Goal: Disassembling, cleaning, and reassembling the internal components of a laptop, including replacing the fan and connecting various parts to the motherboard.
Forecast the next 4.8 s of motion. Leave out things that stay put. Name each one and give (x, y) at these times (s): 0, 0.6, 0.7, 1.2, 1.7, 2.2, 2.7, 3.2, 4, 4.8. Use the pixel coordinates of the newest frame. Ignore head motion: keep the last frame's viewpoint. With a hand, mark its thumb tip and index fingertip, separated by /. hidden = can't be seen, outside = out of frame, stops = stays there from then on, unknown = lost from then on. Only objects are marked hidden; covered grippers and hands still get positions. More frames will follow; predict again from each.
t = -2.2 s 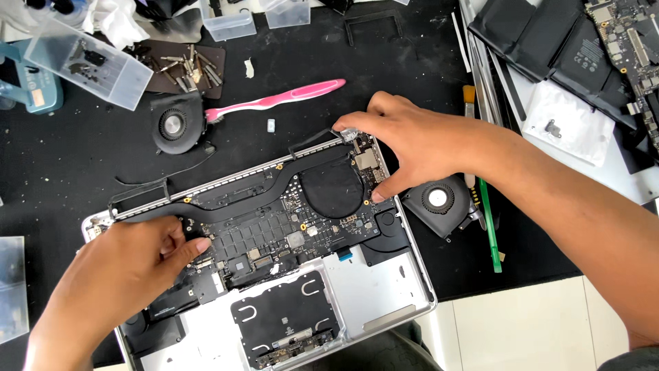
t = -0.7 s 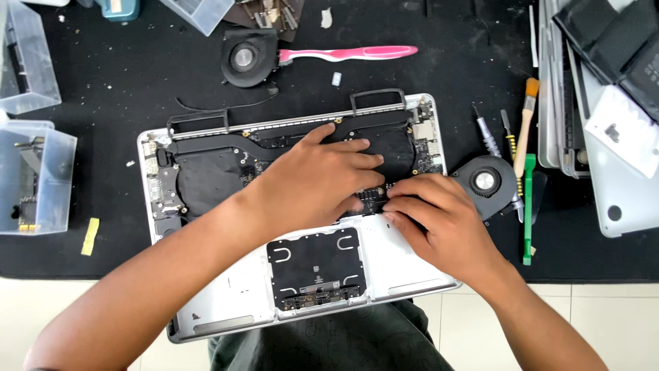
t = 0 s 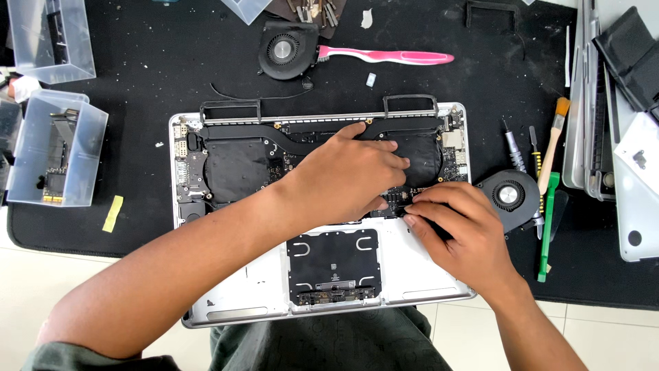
left hand: (377, 205)/(394, 187) (268, 215)/(272, 191) (268, 238)/(274, 219) (354, 288)/(340, 218) (357, 281)/(331, 221) (264, 248)/(249, 214) (231, 231)/(244, 211) (240, 231)/(248, 211) (168, 229)/(162, 203) (195, 220)/(191, 201)
right hand: (409, 215)/(408, 209) (402, 207)/(400, 189) (402, 204)/(397, 186) (399, 207)/(391, 183) (350, 217)/(331, 199) (299, 222)/(289, 208) (287, 219)/(284, 216) (278, 219)/(280, 215) (210, 217)/(203, 206) (493, 236)/(530, 174)

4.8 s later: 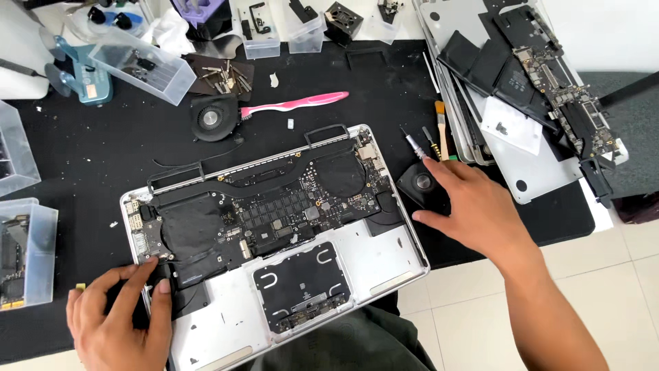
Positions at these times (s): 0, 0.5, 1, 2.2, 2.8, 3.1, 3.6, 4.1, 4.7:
black laptop cooling fan: (420, 183) (416, 177) (162, 251) (224, 173) (356, 119) (347, 153) (322, 182) (337, 176) (331, 177)
left hand: (158, 279)/(150, 263) (173, 284)/(155, 259) (140, 259)/(136, 234) (165, 195)/(174, 178) (285, 207)/(281, 193) (275, 212)/(273, 204) (273, 195)/(272, 180) (300, 189)/(307, 170) (297, 186)/(303, 170)
right hand: (419, 214)/(427, 158) (415, 209)/(434, 139) (191, 299)/(151, 215) (251, 167)/(236, 134) (374, 115)/(370, 87) (364, 144)/(354, 118) (341, 173)/(330, 168) (353, 173)/(341, 162) (346, 187)/(339, 165)

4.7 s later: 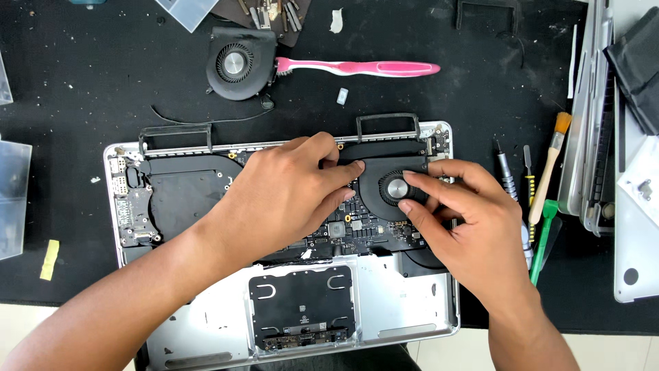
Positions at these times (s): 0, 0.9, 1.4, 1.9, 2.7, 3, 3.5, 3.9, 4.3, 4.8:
black laptop cooling fan: (392, 188) (384, 188) (392, 185) (394, 186) (393, 179) (392, 176) stops
left hand: (347, 190)/(359, 169) (369, 210)/(370, 194) (380, 215)/(388, 181) (374, 203)/(389, 180) (372, 202)/(386, 187) (383, 194)/(389, 186) (388, 190)/(393, 183) (380, 167)/(390, 131) (409, 139)/(421, 122) (409, 143)/(420, 126)
right hand: (408, 204)/(408, 176) (455, 166)/(453, 134) (431, 174)/(425, 146) (420, 172)/(414, 142) (416, 176)/(414, 140) (415, 180)/(413, 144) (416, 181)/(417, 136) (410, 174)/(425, 125) stops

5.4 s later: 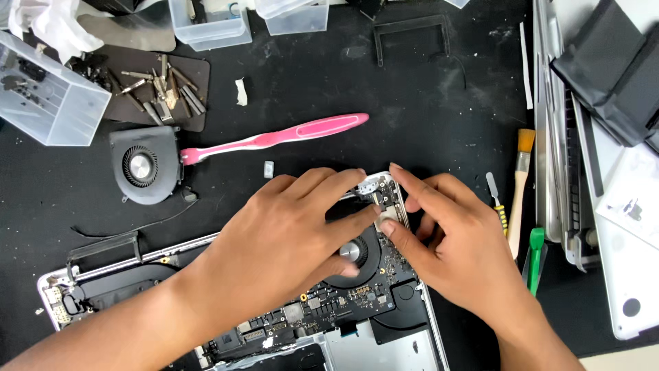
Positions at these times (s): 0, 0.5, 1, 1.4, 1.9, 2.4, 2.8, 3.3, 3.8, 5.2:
black laptop cooling fan: (353, 254) (353, 268) (233, 257) (231, 248) (229, 240) stops
left hand: (349, 274)/(370, 211) (334, 274)/(384, 223) (256, 240)/(259, 232) (326, 248)/(321, 193) (352, 228)/(354, 193) (367, 299)/(342, 240) (397, 322)/(365, 254) (393, 312)/(367, 250) (417, 342)/(368, 244) (405, 333)/(356, 253)
right hand: (390, 225)/(392, 170) (396, 227)/(388, 176) (364, 240)/(389, 165) (373, 239)/(396, 167) (380, 242)/(389, 180) (368, 224)/(382, 168) (401, 205)/(393, 171) (379, 184)/(375, 156) (367, 182)/(364, 174) (359, 208)/(360, 168)

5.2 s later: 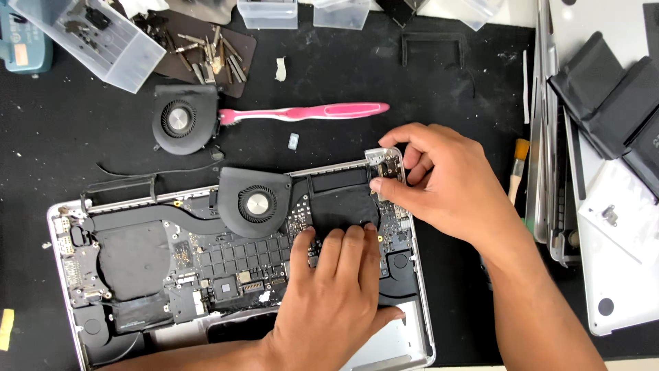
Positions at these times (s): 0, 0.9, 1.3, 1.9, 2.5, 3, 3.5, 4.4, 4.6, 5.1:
left hand: (403, 315)/(369, 228) (402, 308)/(377, 239) (401, 308)/(377, 234) (393, 315)/(376, 232) (359, 249)/(364, 243) (346, 239)/(356, 213) (356, 210)/(342, 170) (357, 202)/(373, 165) (355, 207)/(372, 166) (353, 188)/(376, 172)
right hand: (376, 187)/(381, 152) (373, 194)/(381, 149) (387, 187)/(375, 149) (381, 189)/(374, 152) (379, 193)/(370, 152) (377, 211)/(374, 151) (385, 215)/(388, 150) (383, 217)/(382, 157) (384, 209)/(381, 145) (373, 210)/(376, 145)

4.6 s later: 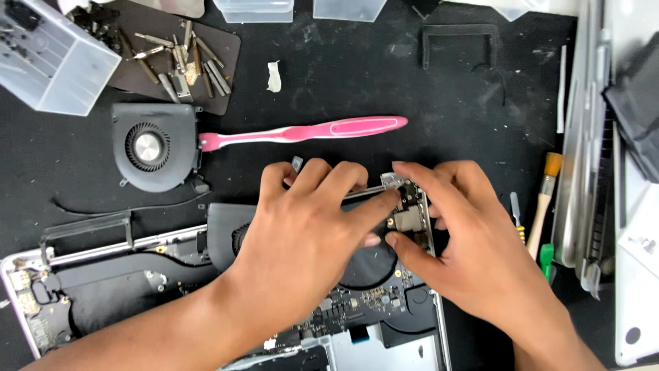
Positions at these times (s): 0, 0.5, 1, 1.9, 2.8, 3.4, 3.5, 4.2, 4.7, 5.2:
black laptop cooling fan: (229, 235) (229, 235) (230, 236) (232, 237) (413, 241) (363, 273) (361, 267) (351, 253) (374, 265) (397, 247)
black rubber fan gasket: (351, 219) (351, 219) (351, 219) (351, 219) (351, 219) (360, 208) (356, 205) (348, 194) (364, 218) (367, 199)
left hand: (368, 239)/(389, 197) (364, 218)/(392, 201) (344, 254)/(351, 218) outside (282, 296)/(283, 255) (289, 211)/(294, 231) (311, 198)/(301, 216) (310, 199)/(314, 202) (328, 245)/(349, 258) (377, 277)/(377, 244)
right hand: (400, 241)/(396, 167) (389, 246)/(392, 169) (398, 231)/(396, 167) (235, 277)/(218, 200) (414, 285)/(399, 218) (382, 296)/(359, 269) (375, 296)/(358, 264) (363, 286)/(343, 253) (429, 246)/(413, 229) (434, 239)/(424, 207)

